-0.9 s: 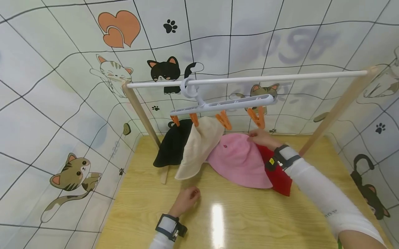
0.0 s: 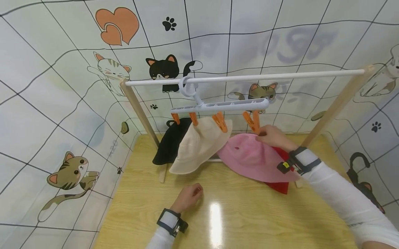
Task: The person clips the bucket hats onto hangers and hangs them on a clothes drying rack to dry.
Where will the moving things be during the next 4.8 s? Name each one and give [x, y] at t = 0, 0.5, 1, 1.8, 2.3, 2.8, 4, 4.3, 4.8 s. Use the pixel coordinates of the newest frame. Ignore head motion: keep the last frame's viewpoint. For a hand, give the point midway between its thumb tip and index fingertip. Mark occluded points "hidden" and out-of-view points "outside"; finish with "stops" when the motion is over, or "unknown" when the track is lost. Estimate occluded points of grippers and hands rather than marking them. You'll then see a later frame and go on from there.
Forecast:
pink bucket hat: [253, 158] [260, 157] [258, 159] [243, 172] [233, 173] [223, 165] [212, 161] stops
left hand: [205, 192] [205, 191] [211, 179] [232, 164] [230, 161] [224, 151] [221, 138] [219, 137] [221, 134]
right hand: [258, 138] [264, 139] [265, 144] [251, 157] [238, 154] [226, 116] [217, 110] [218, 110] [221, 111]

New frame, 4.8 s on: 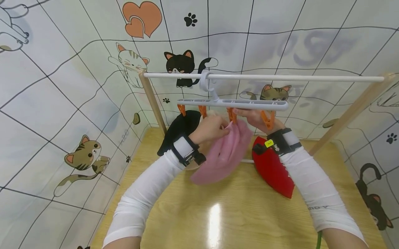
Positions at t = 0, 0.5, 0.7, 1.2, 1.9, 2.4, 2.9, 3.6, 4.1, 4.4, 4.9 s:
pink bucket hat: [224, 154] [225, 152] [227, 152] [231, 144] [239, 137] stops
red bucket hat: [273, 169] [273, 169] [273, 169] [273, 169] [273, 169] [285, 163] [277, 162] [280, 161] [271, 164] [275, 164] [288, 161]
left hand: [232, 131] [231, 132] [231, 132] [229, 126] [238, 140] [240, 152] [243, 157] [247, 159] stops
right hand: [235, 108] [235, 109] [236, 108] [265, 123] [296, 145] [296, 149] [293, 149] [288, 147] [284, 146] [286, 144] [289, 143]

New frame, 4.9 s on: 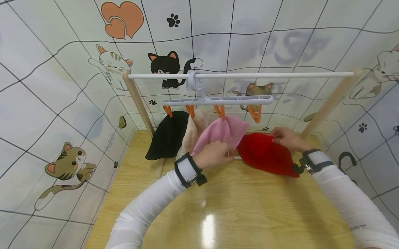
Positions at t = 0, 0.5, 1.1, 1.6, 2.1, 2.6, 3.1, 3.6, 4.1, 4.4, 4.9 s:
red bucket hat: [266, 154] [273, 159] [265, 169] [250, 172] [246, 172] [240, 167] [233, 162] [238, 158] [243, 154] [245, 153] [244, 150]
left hand: [236, 160] [239, 157] [244, 159] [248, 162] [249, 160] [245, 153] [242, 146] [249, 137] [256, 132] [255, 131] [252, 129]
right hand: [274, 139] [279, 143] [274, 154] [260, 157] [252, 155] [263, 118] [258, 104] stops

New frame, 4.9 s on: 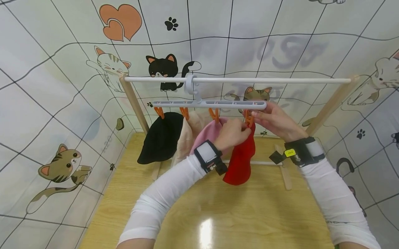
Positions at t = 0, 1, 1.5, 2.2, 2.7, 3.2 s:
pink bucket hat: [208, 133] [207, 135] [213, 131] [231, 144] [229, 150] hidden
red bucket hat: [241, 155] [245, 153] [243, 144] [261, 141] [261, 141] hidden
white hanger with orange clips: [209, 104] [205, 105] [209, 104] [224, 105] [223, 105] hidden
black bucket hat: [160, 138] [158, 138] [157, 137] [178, 142] [176, 143] hidden
cream bucket hat: [188, 132] [184, 136] [189, 134] [203, 137] [202, 137] hidden
left hand: [250, 134] [252, 135] [242, 140] [240, 147] [233, 149] unknown
right hand: [254, 109] [254, 105] [261, 105] [278, 103] [278, 103] unknown

